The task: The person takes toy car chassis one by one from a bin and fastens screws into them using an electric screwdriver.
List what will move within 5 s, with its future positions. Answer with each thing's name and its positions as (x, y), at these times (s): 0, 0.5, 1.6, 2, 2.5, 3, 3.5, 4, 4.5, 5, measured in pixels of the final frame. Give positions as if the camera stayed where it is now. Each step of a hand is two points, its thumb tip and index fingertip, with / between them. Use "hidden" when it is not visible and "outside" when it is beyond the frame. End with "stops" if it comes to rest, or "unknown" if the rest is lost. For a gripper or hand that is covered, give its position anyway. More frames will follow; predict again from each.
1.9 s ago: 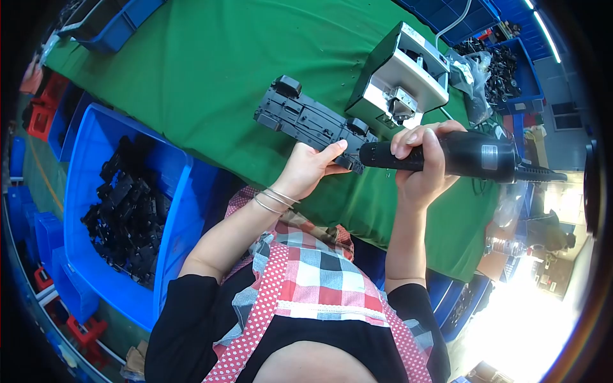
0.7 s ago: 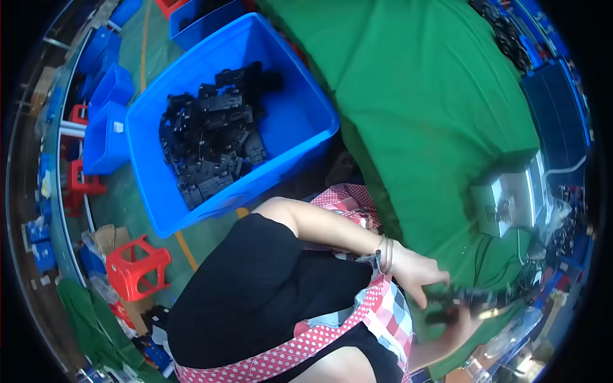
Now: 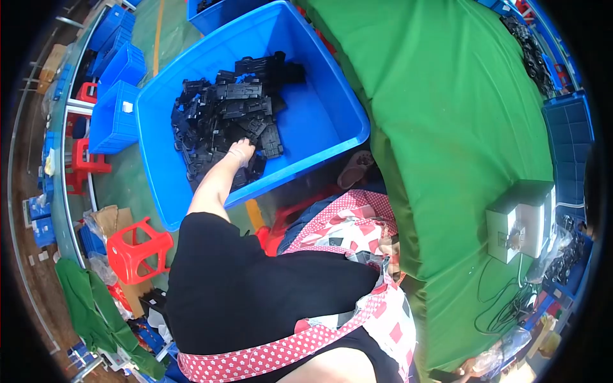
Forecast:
black electric screwdriver: (469, 363) (485, 350) (482, 276) (493, 284) (542, 284) (528, 294) (522, 288) (515, 294) (543, 289) (531, 283)
black toy car chassis: hidden (245, 118) (470, 259) (460, 251) (449, 256) (449, 255) (447, 254) stops
left hand: (244, 164)/(251, 152) (259, 113)/(246, 101) (489, 213)/(493, 239) (486, 240)/(487, 234) (472, 249)/(471, 246) (473, 248)/(472, 244) (472, 247)/(472, 241) (469, 247)/(468, 246) (471, 244)/(470, 248) (472, 242)/(470, 246)
right hand: (491, 336)/(491, 341) (498, 335)/(499, 336) (464, 274)/(475, 265) (485, 275)/(491, 273) (551, 262)/(556, 271) (534, 278)/(542, 280) (524, 268)/(532, 272) (512, 271)/(524, 275) (552, 269)/(555, 276) (535, 262)/(541, 264)

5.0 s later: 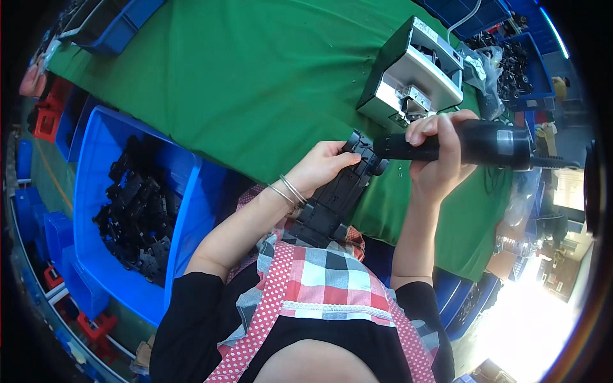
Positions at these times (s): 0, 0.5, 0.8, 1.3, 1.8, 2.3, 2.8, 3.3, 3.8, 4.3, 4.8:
black electric screwdriver: (460, 146) (439, 143) (451, 153) (402, 181) (498, 165) (476, 125) (455, 157) (456, 166) (447, 163) (481, 112) (461, 154)
black toy car chassis: (338, 191) (337, 194) (335, 193) (347, 130) (345, 130) (336, 129) (337, 126) (336, 126) (340, 131) (328, 130) (319, 125)
left hand: (359, 156)/(364, 159) (359, 159)/(363, 159) (355, 154)/(360, 154) (342, 93)/(355, 91) (362, 161)/(364, 147) (358, 155)/(360, 145) (358, 154)/(360, 146) (358, 153)/(359, 145) (356, 159)/(360, 150) (350, 152)/(355, 146) (349, 147)/(351, 141)
right hand: (441, 118)/(456, 112) (402, 121)/(424, 115) (436, 129)/(454, 121) (371, 187)/(383, 176) (504, 139)/(509, 135) (459, 97)/(474, 93) (433, 130)/(454, 123) (429, 138)/(453, 131) (418, 143)/(438, 135) (464, 83)/(481, 85) (447, 129)/(462, 116)

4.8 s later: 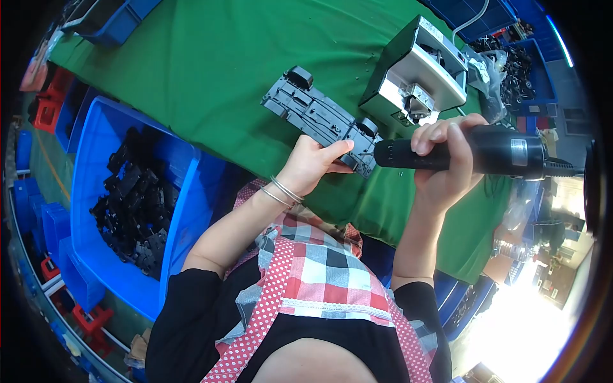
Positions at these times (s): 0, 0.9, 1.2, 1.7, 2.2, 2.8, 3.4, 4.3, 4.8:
black electric screwdriver: (465, 153) (461, 152) (421, 204) (461, 230) (487, 249) (453, 201) (406, 200) (483, 102) (462, 150)
black toy car chassis: (321, 120) (322, 123) (399, 200) hidden hidden hidden hidden hidden hidden
black toy car chassis: hidden hidden hidden hidden hidden (133, 136) (339, 147) (353, 186) (350, 187)
left hand: (351, 143)/(353, 138) (352, 152)/(355, 146) (368, 232)/(373, 212) (162, 213)/(158, 203) (165, 227)/(166, 220) (95, 152)/(94, 153) (289, 107)/(321, 96) (366, 154)/(368, 149) (365, 154)/(366, 147)
right hand: (452, 128)/(467, 115) (450, 139)/(452, 122) (409, 200)/(423, 177) (361, 175)/(384, 172) (485, 223)/(489, 228) (451, 181)/(450, 174) (388, 200)/(399, 184) (467, 80)/(479, 80) (443, 124)/(461, 119)

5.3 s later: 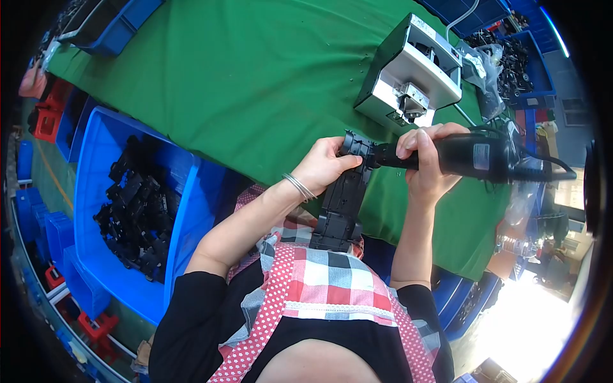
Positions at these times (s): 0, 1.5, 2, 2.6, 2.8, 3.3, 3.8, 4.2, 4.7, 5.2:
black electric screwdriver: (447, 155) (435, 170) (498, 132) (462, 180) (448, 183) (429, 186) (485, 134) (448, 160) (419, 180) (421, 179)
black toy car chassis: (345, 193) (340, 202) (336, 203) (323, 139) (323, 139) (327, 140) (327, 133) (320, 131) (317, 130) (371, 142)
left hand: (360, 159)/(362, 153) (363, 167)/(367, 161) (338, 227)/(353, 207) (336, 148)/(340, 138) (336, 148)/(340, 138) (339, 152)/(342, 144) (341, 151)/(348, 135) (336, 144)/(343, 143) (335, 143)/(341, 145) (358, 190)/(355, 184)
right hand: (420, 133)/(438, 130) (384, 152)/(410, 140) (482, 96)/(497, 97) (459, 159)/(475, 143) (433, 160)/(457, 145) (397, 165)/(421, 156) (473, 101)/(491, 102) (445, 135)/(457, 120) (384, 161)/(410, 149) (406, 167)/(409, 149)

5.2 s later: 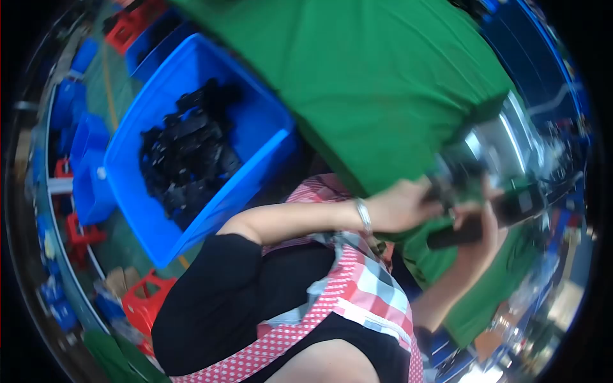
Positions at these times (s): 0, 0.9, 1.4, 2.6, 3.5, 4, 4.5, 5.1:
black electric screwdriver: (488, 218) (501, 314) (515, 271) (518, 249) (526, 218) (509, 213) (542, 216) (515, 203)
black toy car chassis: hidden hidden (196, 130) (428, 190) (418, 212) (414, 217) (414, 217) (409, 214)
left hand: (436, 212)/(431, 207) (196, 189)/(199, 188) (165, 123)/(169, 108) (441, 175)/(443, 166) (440, 189)/(439, 181) (437, 194)/(435, 185) (435, 194)/(436, 196) (431, 194)/(434, 195)
right hand: (484, 205)/(487, 194) (510, 294)/(509, 302) (521, 255)/(524, 246) (522, 235)/(527, 228) (527, 197)/(538, 195) (497, 188)/(510, 191) (545, 189)/(553, 195) (511, 179)/(522, 178)

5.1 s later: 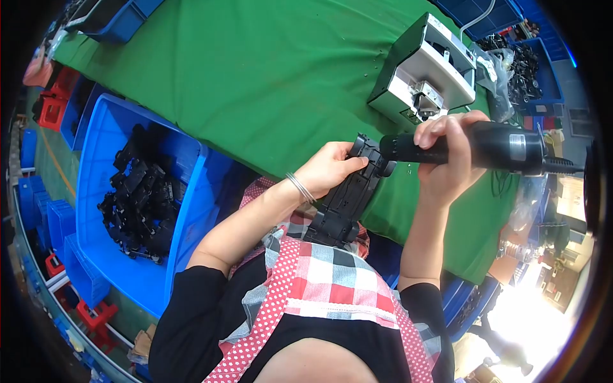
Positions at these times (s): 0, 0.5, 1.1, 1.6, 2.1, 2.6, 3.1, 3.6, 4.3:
black electric screwdriver: (466, 147) (438, 150) (414, 184) (516, 147) (481, 155) (458, 179) (509, 154) (475, 164) (439, 201)
black toy car chassis: (351, 191) (349, 196) (353, 137) (346, 145) (339, 134) (341, 137) (339, 138) (328, 127) (332, 126)
left hand: (367, 162)/(372, 160) (364, 162)/(366, 163) (351, 106)/(358, 102) (367, 176)/(373, 154) (362, 163)/(364, 146) (362, 166)/(363, 151) (368, 167)/(369, 156) (361, 150)/(362, 144) (362, 154)/(364, 151)
right hand: (451, 120)/(468, 113) (389, 128)/(415, 119) (382, 187)/(396, 172) (506, 109)/(520, 113) (474, 130)/(487, 120) (434, 156)/(453, 149) (503, 125)/(517, 121) (466, 140)/(483, 126) (395, 173)/(429, 162)

